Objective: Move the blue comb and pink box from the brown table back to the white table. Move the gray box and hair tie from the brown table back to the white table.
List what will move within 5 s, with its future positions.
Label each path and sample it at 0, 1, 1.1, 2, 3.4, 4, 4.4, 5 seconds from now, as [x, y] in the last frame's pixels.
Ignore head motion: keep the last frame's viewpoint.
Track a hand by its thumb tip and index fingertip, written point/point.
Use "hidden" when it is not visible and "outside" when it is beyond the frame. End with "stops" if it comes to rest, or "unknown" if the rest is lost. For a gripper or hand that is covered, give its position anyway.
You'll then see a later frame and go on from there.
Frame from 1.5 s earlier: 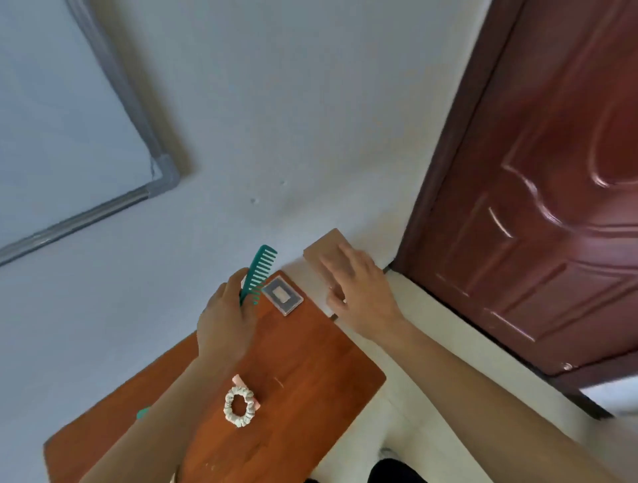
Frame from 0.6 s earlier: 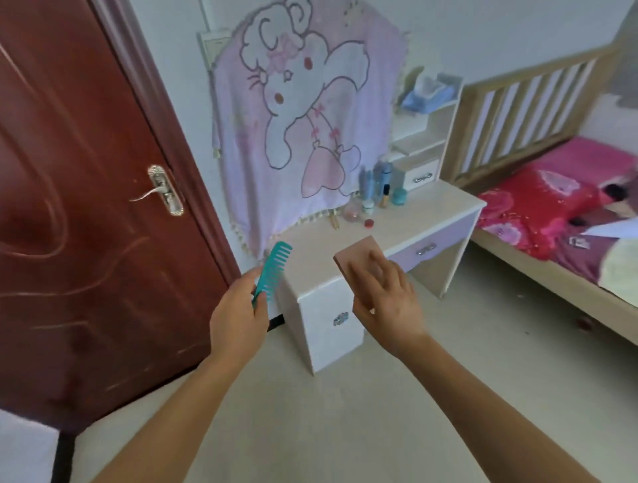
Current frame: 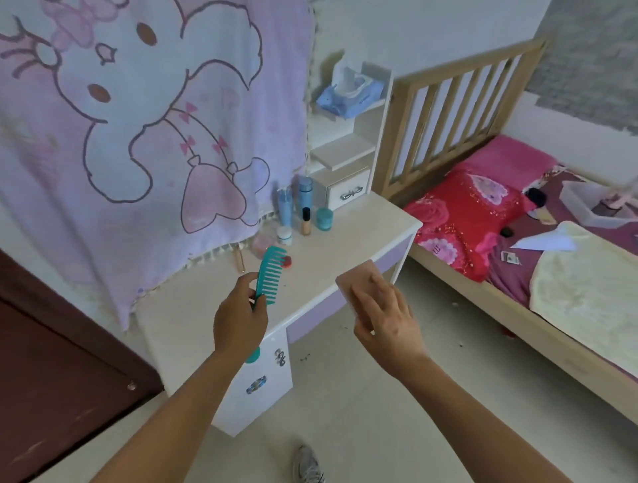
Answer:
teal wide-tooth comb: [267, 289] [232, 275] stops
flat pink box: [361, 284] [308, 240] [306, 244] [308, 251] stops
left hand: [261, 295]/[257, 275] [232, 270]/[221, 269] [229, 269]/[218, 270] [209, 257]/[186, 257] unknown
right hand: [363, 322]/[358, 292] [312, 251]/[306, 241] [308, 255]/[304, 245] [271, 248]/[262, 235] unknown

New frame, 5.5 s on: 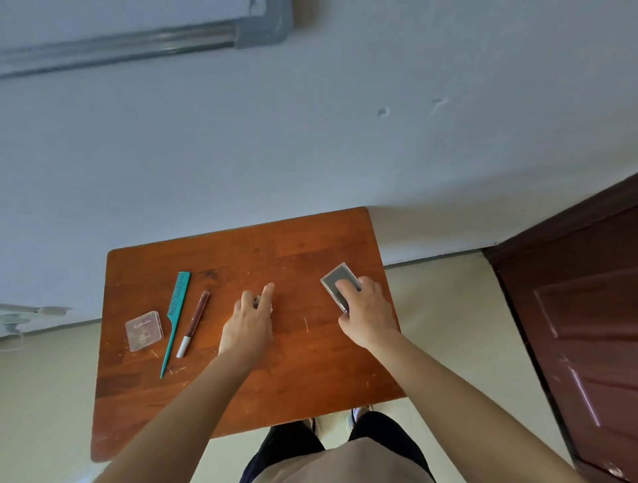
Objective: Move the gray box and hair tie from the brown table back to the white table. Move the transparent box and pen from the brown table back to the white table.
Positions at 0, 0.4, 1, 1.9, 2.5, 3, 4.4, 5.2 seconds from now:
gray rectangular box: [342, 285] [421, 285] outside hidden hidden hidden hidden hidden
white hair tie with pink stick: [257, 301] [361, 391] outside hidden hidden hidden outside outside
left hand: [270, 311]/[269, 276] [308, 251]/[324, 209] outside unknown
right hand: [340, 314]/[340, 282] [403, 314]/[421, 278] outside unknown

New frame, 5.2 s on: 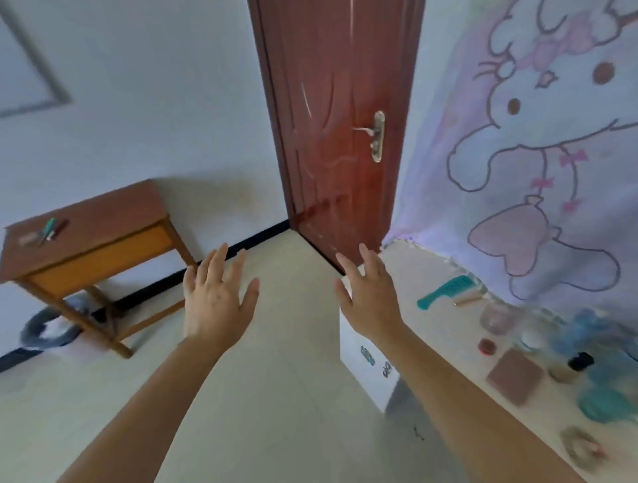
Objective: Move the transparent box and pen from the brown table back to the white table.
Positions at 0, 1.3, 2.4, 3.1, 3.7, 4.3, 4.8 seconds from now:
small transparent square box: [28, 238] [28, 238] [28, 238] [37, 211] [134, 164] [256, 220] [379, 229]
red-brown pen with white cap: [57, 229] [57, 229] [55, 224] [69, 203] [139, 179] [268, 272] [403, 271]
left hand: [253, 279]/[238, 253] [7, 184]/outside [34, 240]/[30, 227] [39, 214]/[41, 204] [132, 174]/[139, 158] [249, 234]/[261, 217] [370, 240]/[390, 222]
right hand: [340, 281]/[343, 257] [62, 165]/[61, 152] [48, 227]/[53, 224] [71, 212]/[74, 211] [151, 194]/[155, 189] [268, 286]/[281, 277] [389, 278]/[408, 276]

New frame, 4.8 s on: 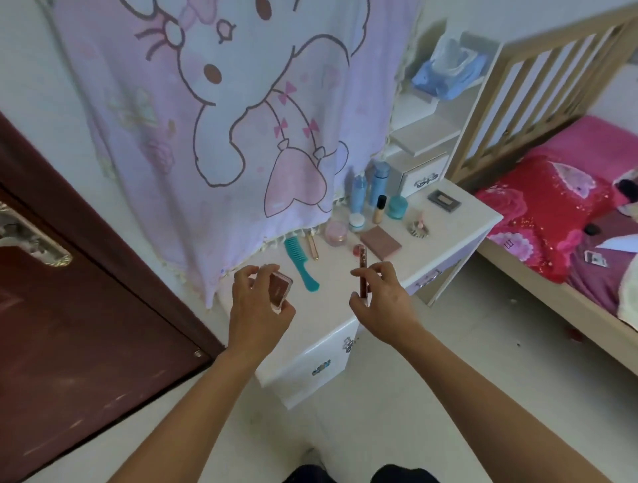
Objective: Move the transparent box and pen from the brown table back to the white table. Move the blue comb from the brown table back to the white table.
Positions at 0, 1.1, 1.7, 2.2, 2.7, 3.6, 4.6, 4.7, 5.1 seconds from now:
red-brown pen with white cap: [363, 273] [332, 253] [338, 260] stops
left hand: [285, 305]/[277, 268] [283, 270]/[261, 263] [79, 368]/[4, 381] unknown
right hand: [355, 295]/[355, 273] [335, 260]/[331, 246] [173, 294]/[148, 277] outside unknown

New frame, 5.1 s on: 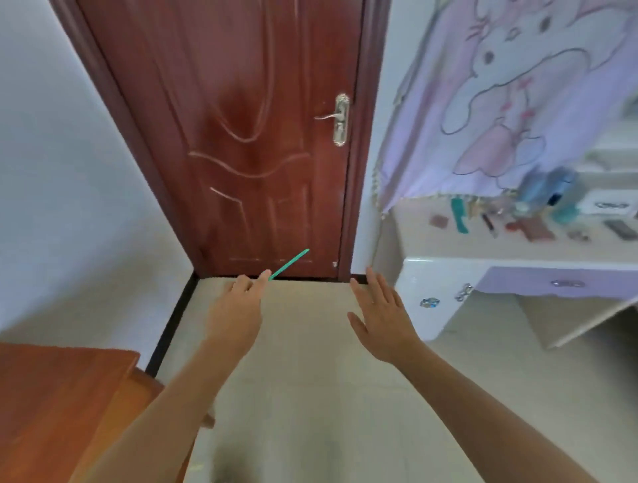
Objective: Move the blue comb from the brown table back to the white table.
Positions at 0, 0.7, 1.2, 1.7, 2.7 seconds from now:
teal rat-tail comb: [277, 273] [474, 216] [473, 195] [446, 207] [425, 214]
left hand: [245, 314]/[261, 282] [453, 231]/[465, 210] [469, 203]/[468, 193] [449, 213]/[444, 209] [437, 231]/[421, 224]
right hand: [351, 310]/[356, 278] [539, 266]/[552, 244] [529, 228]/[535, 212] [490, 245]/[484, 232] [487, 253]/[481, 239]

